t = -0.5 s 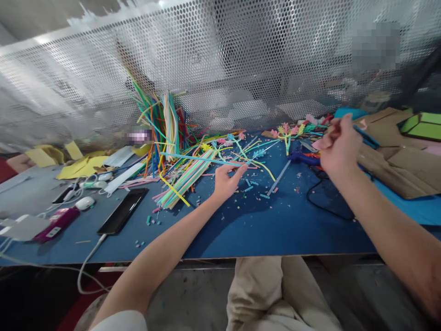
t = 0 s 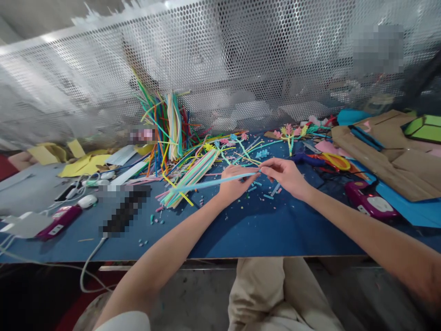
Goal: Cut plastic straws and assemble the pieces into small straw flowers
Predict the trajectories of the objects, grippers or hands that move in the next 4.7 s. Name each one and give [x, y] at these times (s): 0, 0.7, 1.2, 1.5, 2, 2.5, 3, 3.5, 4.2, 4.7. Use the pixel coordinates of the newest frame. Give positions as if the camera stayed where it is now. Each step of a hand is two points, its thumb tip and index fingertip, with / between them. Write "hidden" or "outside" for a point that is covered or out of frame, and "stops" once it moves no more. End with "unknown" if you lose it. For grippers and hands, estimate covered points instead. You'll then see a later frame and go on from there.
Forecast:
light blue plastic straw: [216, 182] [254, 222] [241, 139] [235, 140] [230, 177] [265, 228] [255, 212] [249, 160] [237, 214] [245, 218]
left hand: [258, 176]/[259, 173] [259, 175]/[261, 171] [259, 172]/[259, 179] [260, 174]/[258, 180] [254, 174]/[255, 172] [254, 176]/[258, 177] [258, 175]/[259, 171] [262, 183]/[255, 192] [255, 176]/[260, 173] [256, 175]/[259, 173]
right hand: [263, 170]/[259, 167] [263, 169]/[263, 170] [263, 171]/[262, 172] [264, 172]/[263, 172] [263, 167]/[260, 176] [261, 167]/[264, 181] [263, 169]/[262, 178] [266, 189]/[262, 191] [262, 168]/[263, 174] [264, 168]/[263, 172]

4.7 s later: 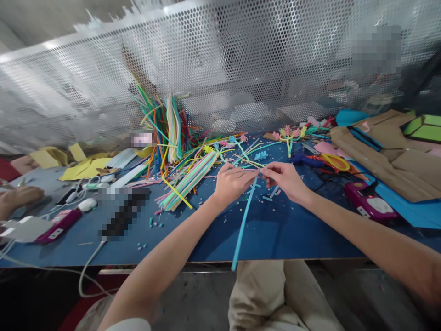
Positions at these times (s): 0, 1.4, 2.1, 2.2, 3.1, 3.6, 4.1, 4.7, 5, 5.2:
light blue plastic straw: [244, 221] [247, 224] [232, 169] [230, 163] [232, 218] [215, 193] [233, 160] [217, 171] [216, 200] [225, 217]

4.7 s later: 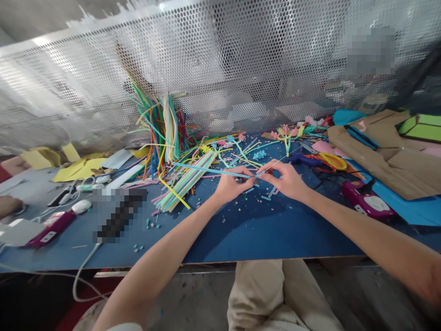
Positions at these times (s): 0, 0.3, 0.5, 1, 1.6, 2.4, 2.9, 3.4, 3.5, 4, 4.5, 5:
light blue plastic straw: [215, 171] [214, 201] [223, 217] [214, 186] [213, 169] [231, 218] [224, 155] [227, 163] [224, 155] [247, 223] [234, 215] [223, 176]
thin metal wire: hidden hidden hidden [332, 159] [296, 163] hidden hidden hidden hidden hidden hidden [326, 166]

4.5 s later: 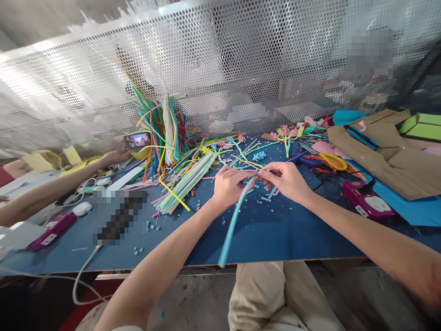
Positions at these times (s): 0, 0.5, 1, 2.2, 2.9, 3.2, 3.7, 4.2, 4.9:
light blue plastic straw: [234, 217] [223, 177] [219, 180] [223, 183] [218, 185] [213, 184] [214, 183] [218, 185] [225, 154]
thin metal wire: hidden [326, 167] [346, 146] [264, 154] [268, 148] [281, 143] [291, 135] hidden hidden
left hand: [256, 179]/[256, 176] [257, 178]/[257, 178] [260, 190]/[260, 193] [250, 178]/[250, 178] [250, 176]/[249, 178] [242, 169]/[242, 171] [243, 170]/[243, 171] [250, 175]/[249, 173] [248, 172]/[242, 184]
right hand: [259, 174]/[258, 176] [264, 175]/[259, 177] [265, 184]/[261, 187] [264, 167]/[259, 166] [283, 149]/[281, 151] [309, 132]/[313, 131] [364, 101]/[358, 100] [258, 179]/[251, 167] [261, 177]/[256, 176]

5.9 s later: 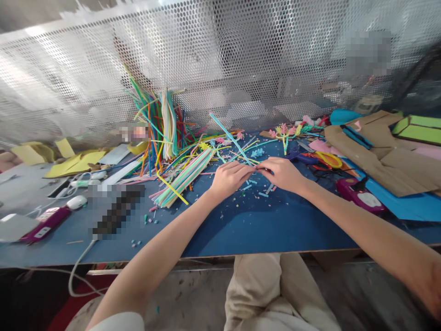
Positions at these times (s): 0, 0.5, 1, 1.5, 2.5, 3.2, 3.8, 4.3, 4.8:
light blue plastic straw: [231, 138] [232, 140] [227, 143] [230, 192] [244, 146] [238, 149] [231, 165] [239, 185] [227, 165]
left hand: [252, 175]/[255, 172] [251, 175]/[255, 173] [252, 173]/[252, 171] [253, 176]/[255, 174] [252, 169]/[251, 178] [251, 172]/[251, 182] [251, 177]/[251, 178] [250, 175]/[251, 175] [253, 173]/[253, 170]

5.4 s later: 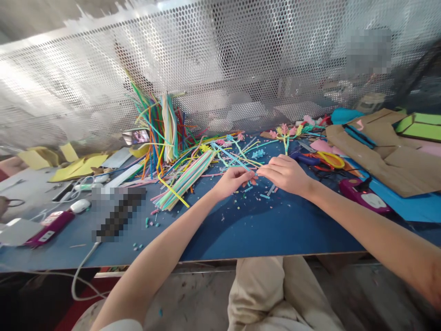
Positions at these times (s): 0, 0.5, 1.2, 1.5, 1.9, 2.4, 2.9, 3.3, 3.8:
light blue plastic straw: [232, 157] [224, 160] [215, 153] [222, 154] [229, 157] [217, 161] [218, 177] [226, 205] [227, 177]
left hand: [255, 173]/[256, 182] [254, 175]/[251, 177] [244, 162]/[244, 173] [252, 170]/[251, 180] [251, 169]/[251, 175] [255, 171]/[255, 172] [247, 168]/[247, 168] [255, 177]/[257, 173] [253, 176]/[255, 173]
right hand: [264, 175]/[256, 175] [264, 169]/[261, 169] [267, 158]/[269, 161] [257, 170]/[254, 168] [270, 153]/[269, 155] [259, 170]/[257, 167] [260, 171]/[260, 177] [260, 178]/[253, 170] [262, 174]/[258, 173]

